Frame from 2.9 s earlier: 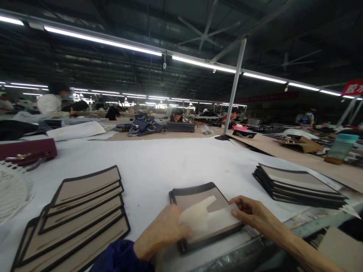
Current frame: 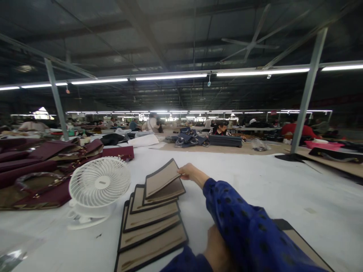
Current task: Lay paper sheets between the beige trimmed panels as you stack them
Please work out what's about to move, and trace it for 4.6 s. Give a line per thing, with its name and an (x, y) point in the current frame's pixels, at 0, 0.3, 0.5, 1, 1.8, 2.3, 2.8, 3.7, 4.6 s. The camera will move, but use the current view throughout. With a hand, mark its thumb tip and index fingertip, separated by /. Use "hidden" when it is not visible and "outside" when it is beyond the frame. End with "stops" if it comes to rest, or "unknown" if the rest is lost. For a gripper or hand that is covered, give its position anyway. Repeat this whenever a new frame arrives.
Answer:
bundle of translucent paper sheets: hidden (240, 213) (222, 200) (233, 210) (248, 214) (245, 211) (245, 212) (229, 202) outside
beige black-trimmed panel: (162, 178) (202, 161) (251, 171) (290, 257) (309, 269) stops
translucent paper sheet: hidden hidden hidden hidden hidden (281, 226) (292, 227) (286, 225) outside
left hand: (241, 231)/(243, 231) (237, 225)/(233, 224) (225, 205)/(225, 212) (238, 227)/(229, 222) (264, 242)/(266, 240) (259, 231)/(257, 234) (263, 231)/(255, 232) (243, 217)/(236, 227) outside
right hand: (177, 168)/(178, 169) (224, 162)/(225, 163) (281, 184)/(285, 183) (341, 271)/(344, 270) (258, 218)/(267, 232) (273, 228)/(284, 237) (284, 223)/(296, 237) (309, 218)/(319, 239) (347, 268)/outside

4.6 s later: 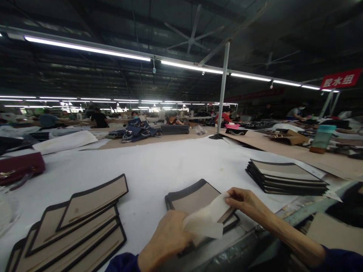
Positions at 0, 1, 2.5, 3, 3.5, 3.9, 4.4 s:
bundle of translucent paper sheets: (200, 225) (198, 219) (185, 193) (174, 189) (164, 184) (156, 181) (173, 192)
beige black-trimmed panel: (94, 201) (94, 201) (94, 201) (89, 200) (118, 166) (197, 181) (202, 209)
translucent paper sheet: (213, 212) (219, 217) (197, 227) (197, 227) (197, 227) (197, 227) hidden
left hand: (195, 232)/(190, 237) (192, 233)/(190, 231) (178, 205)/(176, 205) unknown
right hand: (225, 198)/(229, 201) (231, 207)/(227, 201) (201, 175)/(200, 175) (116, 188)/(118, 187) (146, 157)/(146, 160) (219, 179)/(221, 180) (220, 197)/(223, 200)

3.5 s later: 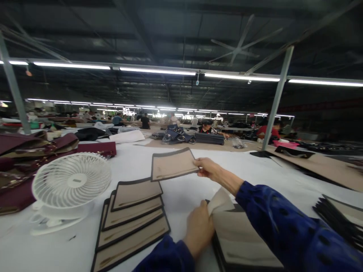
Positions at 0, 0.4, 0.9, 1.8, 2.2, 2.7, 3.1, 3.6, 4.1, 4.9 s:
bundle of translucent paper sheets: (207, 192) (200, 186) (215, 203) (221, 202) (219, 201) (213, 193) (226, 207) (237, 227) (240, 234) (235, 229)
beige black-trimmed panel: (173, 164) (251, 199) (253, 234) (258, 234) stops
translucent paper sheet: hidden hidden hidden hidden (236, 204) (239, 204) (255, 227) (267, 246) (267, 249) (262, 254)
right hand: (192, 161)/(191, 163) (278, 206)/(280, 208) (279, 230)/(280, 235) (234, 206)/(231, 204) (241, 207)/(239, 206) (257, 197)/(264, 208) (284, 219)/(283, 224) (291, 239)/(285, 232) (290, 240)/(284, 232) (300, 255)/(290, 237)

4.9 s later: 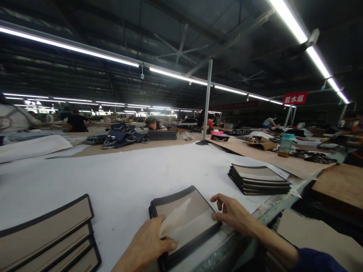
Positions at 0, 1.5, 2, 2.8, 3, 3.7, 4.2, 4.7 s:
bundle of translucent paper sheets: (174, 219) (156, 204) (152, 203) (146, 201) (145, 190) (147, 192) (159, 199) (153, 194)
beige black-trimmed panel: (40, 234) (40, 234) (35, 234) (154, 164) (184, 191) (186, 216) stops
left hand: (170, 244)/(170, 236) (155, 209)/(154, 214) unknown
right hand: (217, 214)/(212, 203) (141, 194)/(136, 196) (74, 206)/(80, 207) (176, 163)/(180, 164) (200, 182)/(201, 182) (205, 197)/(206, 194) (165, 199)/(167, 205) (187, 185)/(194, 194)

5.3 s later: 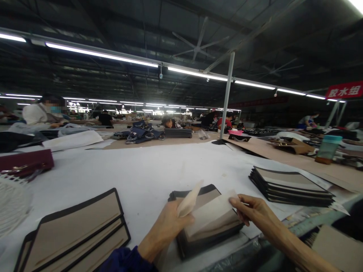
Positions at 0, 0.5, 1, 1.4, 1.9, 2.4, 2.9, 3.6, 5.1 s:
bundle of translucent paper sheets: (189, 201) (191, 202) (193, 205) (196, 209) (196, 212) (196, 212) (197, 213) (191, 209) (175, 195)
beige black-trimmed panel: (77, 228) (77, 228) (77, 228) (77, 228) (77, 228) (77, 228) (77, 228) (77, 228) (104, 184)
translucent paper sheet: (209, 214) (210, 211) (213, 218) (212, 221) (213, 223) (213, 223) (212, 226) (203, 229) (199, 228)
left hand: (193, 218)/(193, 216) (194, 223)/(198, 216) (192, 225)/(196, 209) (192, 229)/(193, 218) (190, 229)/(192, 220) (191, 229)/(192, 220) (192, 229)/(190, 219) (188, 232)/(184, 215) (175, 201)/(175, 199)
right hand: (229, 198)/(237, 211) (228, 195)/(226, 198) (236, 206)/(236, 198) (236, 212)/(236, 203) (237, 215)/(234, 205) (238, 217)/(235, 207) (240, 219)/(235, 206) (222, 241)/(211, 236) (132, 165)/(134, 167)

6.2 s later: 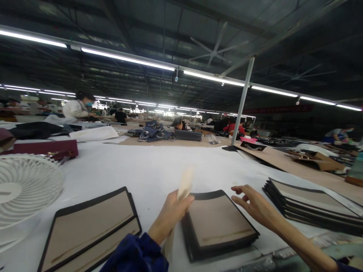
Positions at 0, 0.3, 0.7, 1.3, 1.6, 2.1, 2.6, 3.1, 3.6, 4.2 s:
bundle of translucent paper sheets: (185, 185) (195, 194) (196, 194) (194, 195) (193, 194) (192, 192) (194, 193) (203, 211) (199, 203) (196, 197)
translucent paper sheet: hidden hidden hidden (209, 192) (207, 195) (210, 197) (220, 207) (230, 228) (227, 229) (225, 224)
left hand: (193, 196)/(188, 202) (201, 209)/(200, 207) (201, 207)/(200, 206) (203, 214)/(206, 209) (198, 206)/(199, 208) (197, 205)/(194, 208) (197, 206)/(192, 213) (199, 231)/(194, 232) (202, 227)/(203, 224) (202, 210)/(198, 217)
right hand: (232, 196)/(230, 192) (200, 192)/(199, 195) (199, 197)/(210, 198) (200, 198)/(206, 201) (208, 190)/(217, 196) (219, 188)/(226, 198) (242, 199)/(241, 198) (248, 215)/(246, 207) (248, 213)/(245, 206) (241, 202)/(238, 194)

